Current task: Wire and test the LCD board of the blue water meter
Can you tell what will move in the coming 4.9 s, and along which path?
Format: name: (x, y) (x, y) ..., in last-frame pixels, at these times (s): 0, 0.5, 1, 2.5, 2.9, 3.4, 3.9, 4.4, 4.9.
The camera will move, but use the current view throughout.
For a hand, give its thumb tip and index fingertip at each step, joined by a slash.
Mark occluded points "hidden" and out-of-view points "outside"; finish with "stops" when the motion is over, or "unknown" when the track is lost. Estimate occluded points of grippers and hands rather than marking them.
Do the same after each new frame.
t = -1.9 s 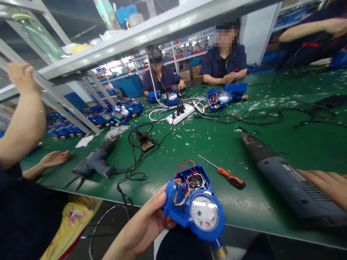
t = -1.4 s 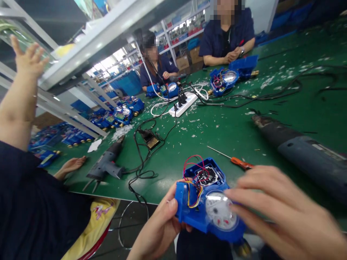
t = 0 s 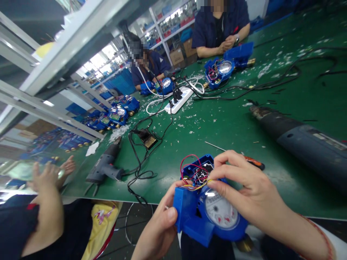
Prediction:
blue water meter: (214, 199) (211, 196) (207, 186) (200, 179) (205, 196) (209, 204) (209, 202) (210, 208) (210, 211)
LCD board in blue holder: (191, 215) (184, 215) (184, 207) (175, 211) (177, 210) (178, 203) (181, 204) (181, 209) (184, 208)
left hand: (175, 208)/(188, 186) (175, 223)/(182, 181) (181, 236)/(183, 185) (179, 221)/(167, 190) (179, 222)/(168, 187) (182, 216)/(171, 180) (184, 217)/(172, 184) (192, 224)/(172, 188) (194, 222)/(174, 185)
right hand: (211, 175)/(211, 185) (215, 198)/(195, 190) (205, 204)/(197, 204) (198, 204)/(193, 214) (193, 202)/(194, 209) (201, 188)/(193, 190) (207, 197)/(196, 195) (191, 196)/(188, 188) (189, 205)/(197, 203)

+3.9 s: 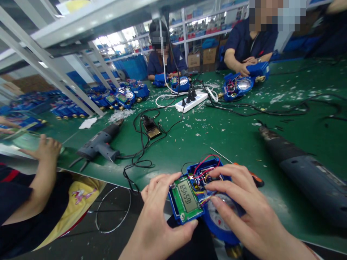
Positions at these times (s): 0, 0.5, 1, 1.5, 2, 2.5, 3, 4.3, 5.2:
blue water meter: (217, 202) (218, 207) (220, 210) (221, 206) (221, 199) (219, 197) (217, 200) (214, 207) (215, 205)
LCD board in blue holder: (185, 199) (188, 203) (192, 202) (193, 200) (188, 202) (186, 207) (184, 211) (183, 213) (181, 207)
left hand: (184, 211)/(182, 177) (194, 219)/(184, 180) (197, 218)/(187, 178) (197, 213)/(186, 177) (189, 212)/(181, 177) (189, 217)/(177, 184) (189, 216)/(175, 188) (193, 226)/(183, 200) (188, 201)/(193, 205)
right hand: (216, 197)/(208, 192) (199, 192)/(194, 185) (200, 200)/(204, 201) (206, 199)/(207, 193) (215, 178)/(202, 185) (210, 203)/(206, 207) (222, 183)/(222, 194) (197, 192)/(195, 196) (198, 191)/(199, 198)

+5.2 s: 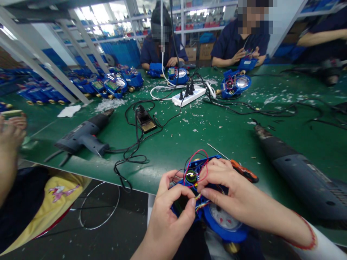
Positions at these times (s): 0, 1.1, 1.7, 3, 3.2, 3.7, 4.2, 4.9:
blue water meter: (218, 204) (219, 205) (220, 201) (217, 197) (211, 184) (209, 187) (210, 189) (213, 190)
LCD board in blue holder: (182, 207) (183, 209) (182, 207) (183, 212) (183, 214) (184, 218) (185, 220) (187, 219)
right hand: (200, 189)/(202, 197) (198, 184)/(200, 193) (206, 178)/(205, 187) (223, 206)/(210, 204) (199, 201)/(194, 204) (204, 201)/(199, 206) (214, 209)/(204, 211) (208, 207)/(206, 212)

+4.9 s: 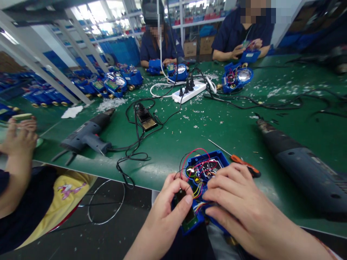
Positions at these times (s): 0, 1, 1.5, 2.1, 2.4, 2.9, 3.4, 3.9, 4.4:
blue water meter: (213, 184) (222, 196) (218, 185) (224, 194) (219, 188) (220, 194) (217, 185) (200, 165) (202, 173)
LCD board in blue holder: (188, 213) (197, 221) (196, 217) (194, 209) (194, 205) (185, 186) (174, 175) (191, 208) (213, 233)
left hand: (191, 194)/(191, 201) (212, 210)/(211, 215) (209, 210)/(212, 218) (208, 202)/(208, 214) (208, 196)/(209, 205) (199, 180)/(198, 189) (193, 170)/(192, 177) (197, 201)/(199, 203) (203, 223)/(194, 199)
right hand: (207, 201)/(205, 206) (232, 199)/(230, 201) (220, 209)/(228, 225) (231, 191)/(226, 201) (215, 197)/(215, 199) (223, 177)/(220, 188) (220, 166)/(210, 153) (200, 141)/(195, 134) (211, 174)/(206, 168)

